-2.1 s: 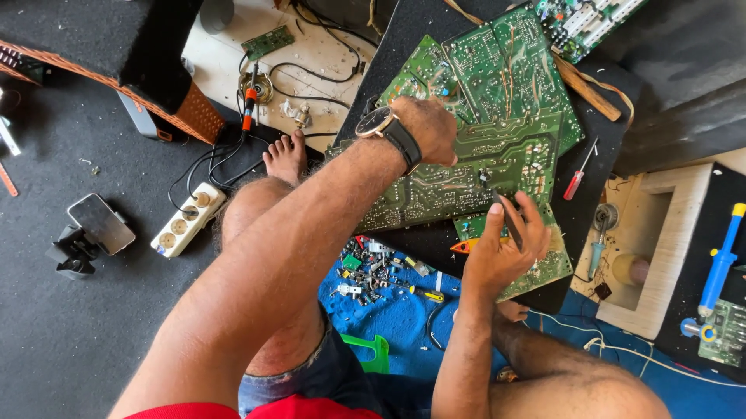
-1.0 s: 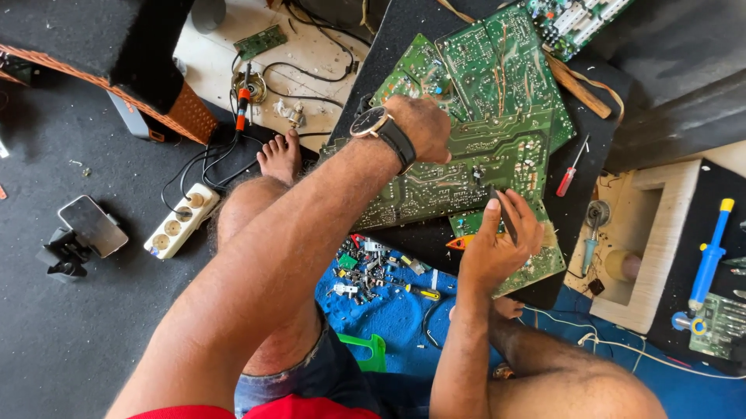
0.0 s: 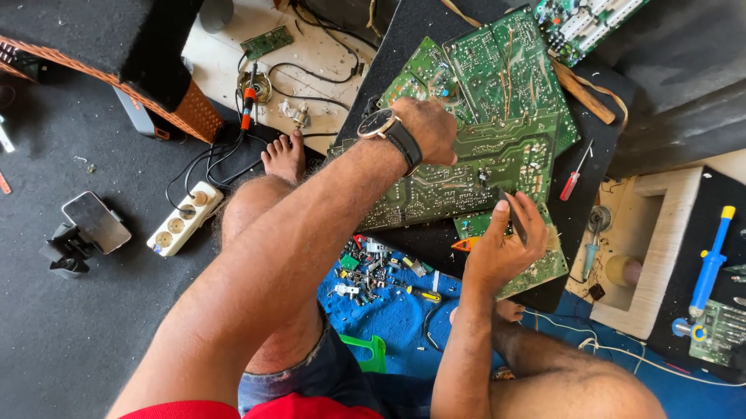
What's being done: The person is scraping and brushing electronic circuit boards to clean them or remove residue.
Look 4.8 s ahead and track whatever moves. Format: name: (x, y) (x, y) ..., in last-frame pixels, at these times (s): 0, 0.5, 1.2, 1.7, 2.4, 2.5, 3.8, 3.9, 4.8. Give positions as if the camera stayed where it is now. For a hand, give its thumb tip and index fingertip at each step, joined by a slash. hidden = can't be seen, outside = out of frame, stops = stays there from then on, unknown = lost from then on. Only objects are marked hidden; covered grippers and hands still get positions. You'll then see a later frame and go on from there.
metal cutter blade: (513, 216) (509, 217) (510, 217) (507, 217) (580, 235) (584, 234) hidden hidden (516, 192)
yellow-handled paintbrush: (470, 244) (470, 244) (470, 244) (470, 244) (470, 244) (470, 244) (497, 241) (497, 244) (470, 192)
left hand: (448, 160)/(427, 137) (448, 159)/(426, 138) (450, 157)/(430, 135) (445, 159)/(427, 141) (450, 155)/(427, 141) (449, 166)/(426, 142) (443, 143)/(428, 150) (450, 138)/(434, 147) (451, 137)/(436, 147)
right hand: (501, 204)/(507, 195) (495, 201)/(501, 191) (492, 201)/(497, 191) (492, 205)/(507, 191) (557, 222)/(551, 214) (553, 230)/(546, 217) (472, 269)/(478, 273) (473, 268)/(472, 266) (481, 189)/(482, 177)

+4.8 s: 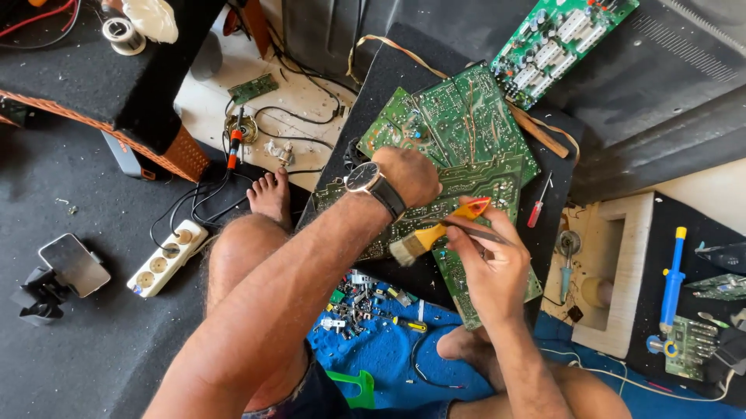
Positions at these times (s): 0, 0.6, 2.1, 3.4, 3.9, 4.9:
long olive-green circuit board: (417, 211) (417, 210) (416, 208) (414, 209) (409, 210) (402, 206)
metal cutter blade: (478, 230) (473, 235) (522, 228) (554, 245) (512, 263) (506, 261)
yellow-handled paintbrush: (438, 232) (429, 233) (494, 245) (541, 231) (500, 253) (501, 249)
left hand: (422, 179)/(410, 187) (415, 167)/(411, 177) (415, 171)/(410, 182) (419, 183)/(406, 187) (436, 167)/(421, 174) (432, 176)/(422, 191)
right hand: (447, 229)/(448, 218) (443, 236)/(441, 221) (503, 227)/(503, 214) (531, 243)/(534, 240) (489, 266)/(488, 256) (484, 264)/(484, 254)

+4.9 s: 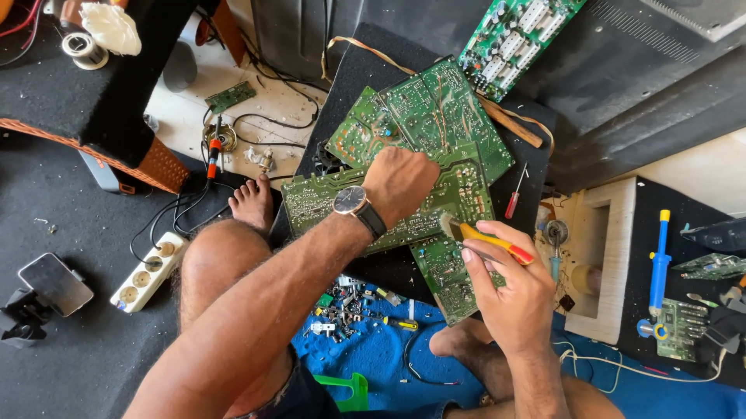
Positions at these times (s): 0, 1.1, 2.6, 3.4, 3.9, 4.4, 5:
left hand: (416, 171)/(407, 186) (424, 176)/(415, 191) (430, 175)/(424, 187) (422, 181)/(411, 198) (429, 183)/(421, 196) (418, 181)/(413, 193) (430, 193)/(424, 182)

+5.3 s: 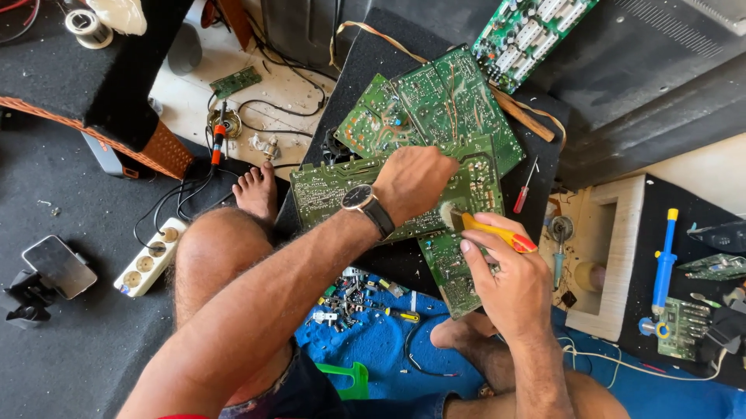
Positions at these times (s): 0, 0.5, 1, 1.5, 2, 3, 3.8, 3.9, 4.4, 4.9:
metal cutter blade: (486, 240) (486, 241) (487, 242) (486, 243) (486, 244) (486, 242) (528, 243) (531, 247) (505, 265) (504, 266)
yellow-handled paintbrush: (485, 229) (484, 231) (485, 230) (483, 231) (484, 232) (483, 230) (524, 239) (526, 242) (503, 259) (501, 262)
small black chip: hidden hidden hidden hidden hidden hidden (481, 182) (498, 183) (536, 158) (518, 145)
left hand: (435, 177)/(431, 184) (426, 182)/(420, 183) (435, 176)/(441, 182) (440, 187)/(430, 182) (444, 190)/(424, 182) (427, 172)/(430, 173) (473, 192)/(491, 183) (490, 197)/(511, 182) (521, 160)/(535, 153) (501, 142)/(521, 133)
right hand: (467, 243)/(465, 233) (466, 245)/(465, 236) (466, 246)/(465, 238) (466, 246)/(464, 238) (467, 247)/(465, 239) (465, 250)/(465, 239) (504, 252)/(504, 243) (506, 256)/(505, 246) (483, 275)/(481, 263) (481, 276)/(481, 266)

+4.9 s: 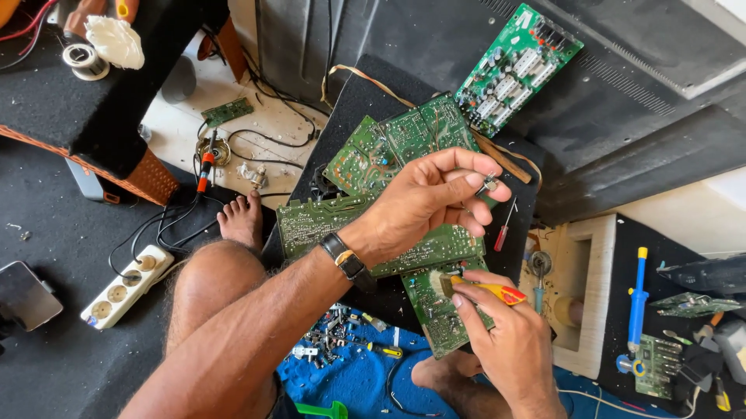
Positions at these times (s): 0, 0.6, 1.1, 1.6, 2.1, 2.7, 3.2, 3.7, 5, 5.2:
metal cutter blade: (479, 293) (472, 297) (522, 288) (522, 301) (517, 284) (461, 251) (462, 261) (506, 252) (542, 276) (561, 277)
yellow-handled paintbrush: (477, 289) (468, 292) (520, 286) (526, 304) (513, 277) (459, 242) (460, 249) (501, 245) (453, 289) (453, 289)
left hand: (474, 181)/(492, 173) (470, 167)/(487, 167) (425, 248)/(423, 251) (501, 223)/(494, 182) (397, 195)/(384, 185) (396, 181)/(393, 184) (399, 177)/(390, 185) (400, 176)/(392, 185) (420, 194)/(409, 185) (420, 200)/(408, 192)
right hand: (458, 303)/(458, 293) (454, 306)/(454, 296) (505, 297)/(504, 291) (510, 310)/(512, 306) (495, 286)/(498, 275) (448, 250)/(445, 242) (447, 259)/(445, 255) (491, 255)/(490, 247) (524, 271)/(531, 260) (541, 274)/(542, 266)

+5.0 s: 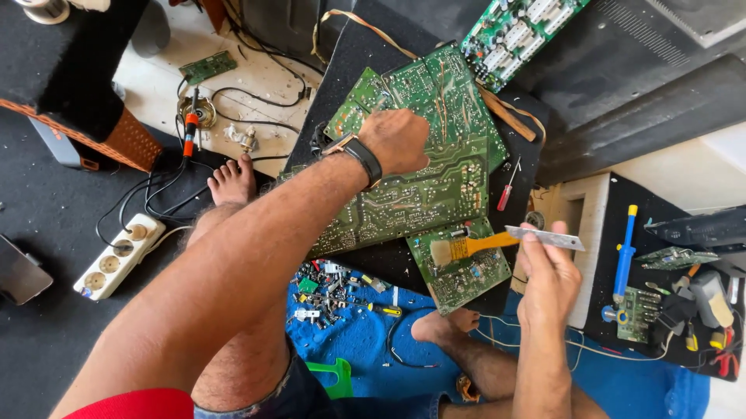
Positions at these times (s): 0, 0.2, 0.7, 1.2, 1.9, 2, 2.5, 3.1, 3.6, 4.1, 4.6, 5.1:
metal cutter blade: (544, 237) (564, 238) (549, 230) (479, 242) (461, 204) (460, 197) (454, 193) (451, 192) (451, 196) (451, 189) (450, 192) (442, 192)
left hand: (419, 158)/(406, 149) (419, 164)/(406, 156) (421, 175)/(409, 161) (422, 166)/(412, 160) (419, 169)/(406, 165) (421, 170)/(406, 166) (423, 170)/(409, 171) stops
right hand: (526, 233)/(532, 222) (544, 235)/(545, 227) (557, 231)/(541, 225) (471, 236)/(458, 225) (466, 209)/(463, 202) (466, 206)/(466, 196) (459, 202)/(462, 190) (455, 202)/(455, 194) (453, 200)/(452, 192) (450, 199)/(457, 192) (453, 200)/(454, 199) (445, 199)/(446, 197)

